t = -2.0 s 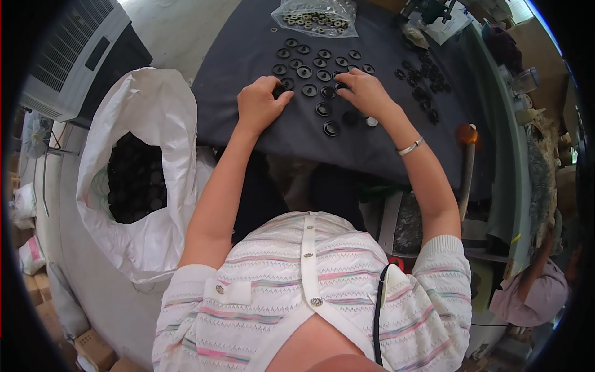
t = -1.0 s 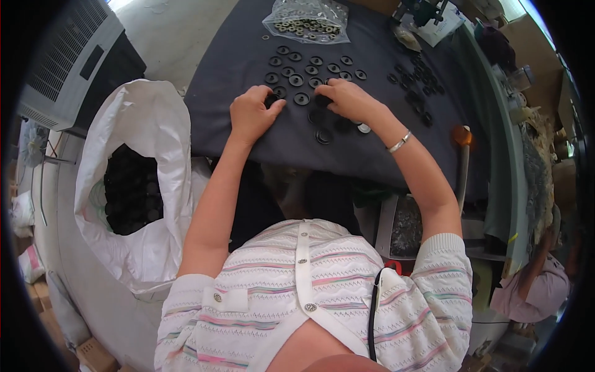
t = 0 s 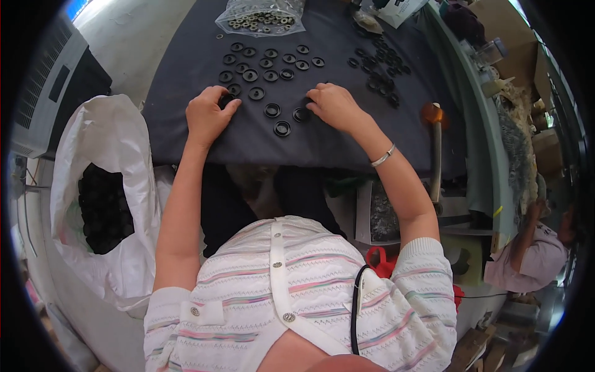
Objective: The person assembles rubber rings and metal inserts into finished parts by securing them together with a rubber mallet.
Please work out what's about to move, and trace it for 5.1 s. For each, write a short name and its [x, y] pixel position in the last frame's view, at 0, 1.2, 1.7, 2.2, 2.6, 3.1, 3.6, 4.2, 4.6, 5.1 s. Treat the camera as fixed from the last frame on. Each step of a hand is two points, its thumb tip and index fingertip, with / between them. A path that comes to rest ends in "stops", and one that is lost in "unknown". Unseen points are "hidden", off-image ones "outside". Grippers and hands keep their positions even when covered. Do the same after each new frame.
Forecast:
black round cap: hidden [295, 95] [306, 87] stops
black round cap: hidden hidden [331, 89] [331, 76] [320, 75] [320, 75] [320, 75] hidden hidden hidden
right hand: [311, 105]/[312, 100] [297, 92]/[295, 87] [333, 85]/[333, 78] [333, 74]/[330, 70] [324, 86]/[334, 82] [332, 78]/[336, 77] [335, 79]/[336, 73] [368, 74]/[377, 67] [326, 106]/[328, 93] [355, 95]/[345, 98]

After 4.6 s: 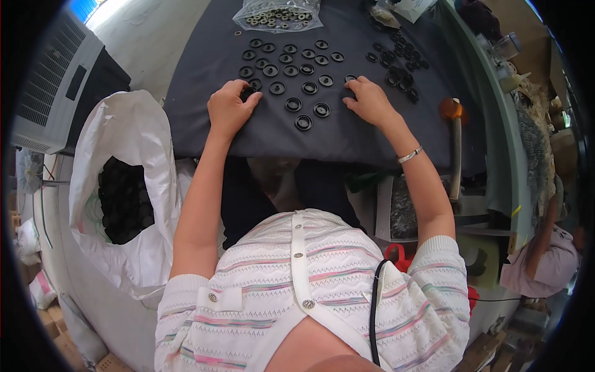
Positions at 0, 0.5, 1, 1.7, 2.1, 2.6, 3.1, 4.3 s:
black round cap: [351, 80] [351, 80] [351, 80] [351, 80] [351, 80] [348, 74] [342, 68] hidden
right hand: [345, 100]/[347, 87] [373, 89]/[363, 92] [367, 88]/[362, 86] [362, 108]/[362, 94] [367, 103]/[372, 91] [346, 71]/[348, 67] [345, 65]/[344, 63] [316, 85]/[315, 80]

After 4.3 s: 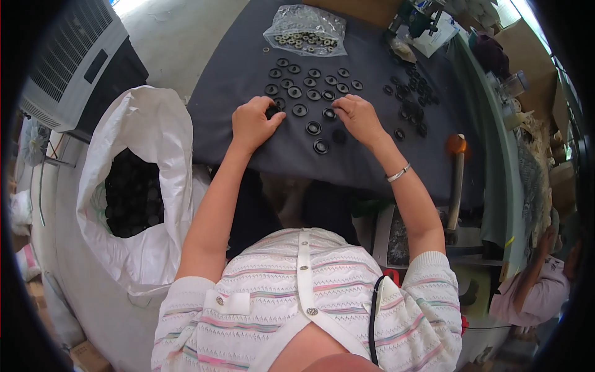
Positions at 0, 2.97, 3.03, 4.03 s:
handful of black round caps: [271, 111] [241, 71] [244, 72] [254, 68]
left hand: [282, 114]/[272, 106] [239, 57]/[241, 57] [242, 57]/[244, 57] [252, 53]/[254, 55]
right hand: [337, 110]/[336, 106] [328, 93]/[327, 85] [326, 77]/[325, 71] [290, 64]/[287, 58]

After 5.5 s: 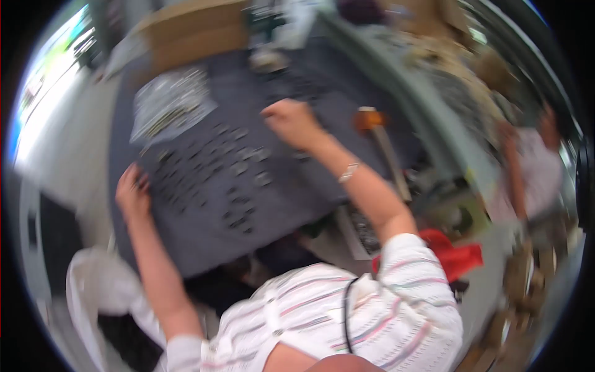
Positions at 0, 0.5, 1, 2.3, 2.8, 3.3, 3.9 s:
handful of black round caps: [140, 183] [149, 177] [150, 173] [142, 175] hidden hidden hidden
round metal insert: hidden [190, 118] [183, 144] [181, 153] stops
left hand: [133, 166]/[134, 163] [141, 162]/[143, 162] [142, 160]/[144, 160] [133, 158]/[137, 160] [280, 170]/[286, 169] [378, 218]/[375, 221] [388, 219]/[389, 221]
right hand: [271, 117]/[267, 111] [196, 118]/[191, 113] [186, 147]/[182, 142] [343, 132]/[340, 130] [404, 192]/[408, 189] [385, 211]/[389, 209] [452, 200]/[463, 197]

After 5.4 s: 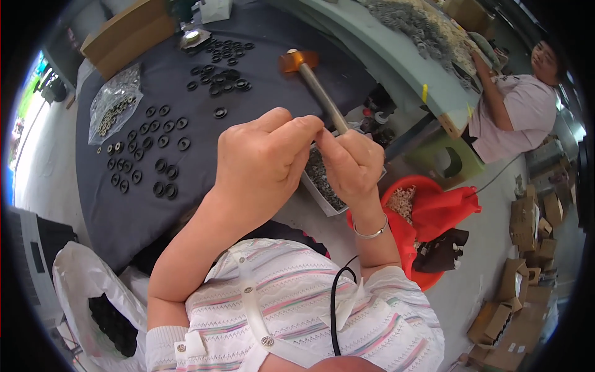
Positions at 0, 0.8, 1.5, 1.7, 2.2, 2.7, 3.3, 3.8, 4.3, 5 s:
left hand: [298, 131]/[314, 122] [316, 138]/[323, 130] [295, 147]/[300, 142] [279, 144]/[283, 139] [278, 150]/[281, 144] [267, 158]/[270, 154] [236, 158]/[237, 156] [228, 154]/[228, 153] [226, 155]/[227, 153] [93, 175]/[96, 172]
right hand: [320, 141]/[316, 127] [409, 114]/[412, 81] [522, 71]/[531, 83] [522, 71]/[530, 83] [522, 74]/[530, 85] [516, 68]/[523, 77] [506, 59]/[514, 66] [508, 64]/[516, 71] [508, 63]/[515, 72] [236, 69]/[232, 59]

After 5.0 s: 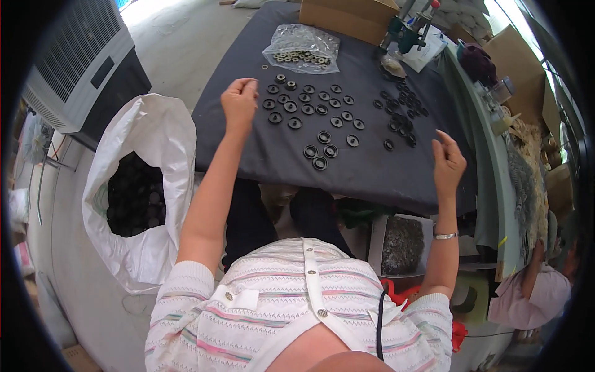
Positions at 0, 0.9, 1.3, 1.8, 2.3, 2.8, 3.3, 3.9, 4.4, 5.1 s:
round metal insert: hidden hidden hidden [321, 69] [309, 93] [310, 89] [310, 88] [310, 88] hidden hidden
round metal insert: hidden hidden hidden hidden hidden hidden hidden [279, 63] [275, 89] [274, 95]
left hand: [258, 83]/[261, 83] [243, 83]/[244, 84] stops
right hand: [434, 140]/[437, 131] [324, 71]/[324, 72] [323, 69]/[323, 70] [321, 77]/[322, 72] [315, 95]/[311, 89] [311, 93]/[308, 88] [300, 76]/[298, 72] [284, 65]/[280, 64] [280, 89]/[273, 85] [280, 80]/[277, 78]

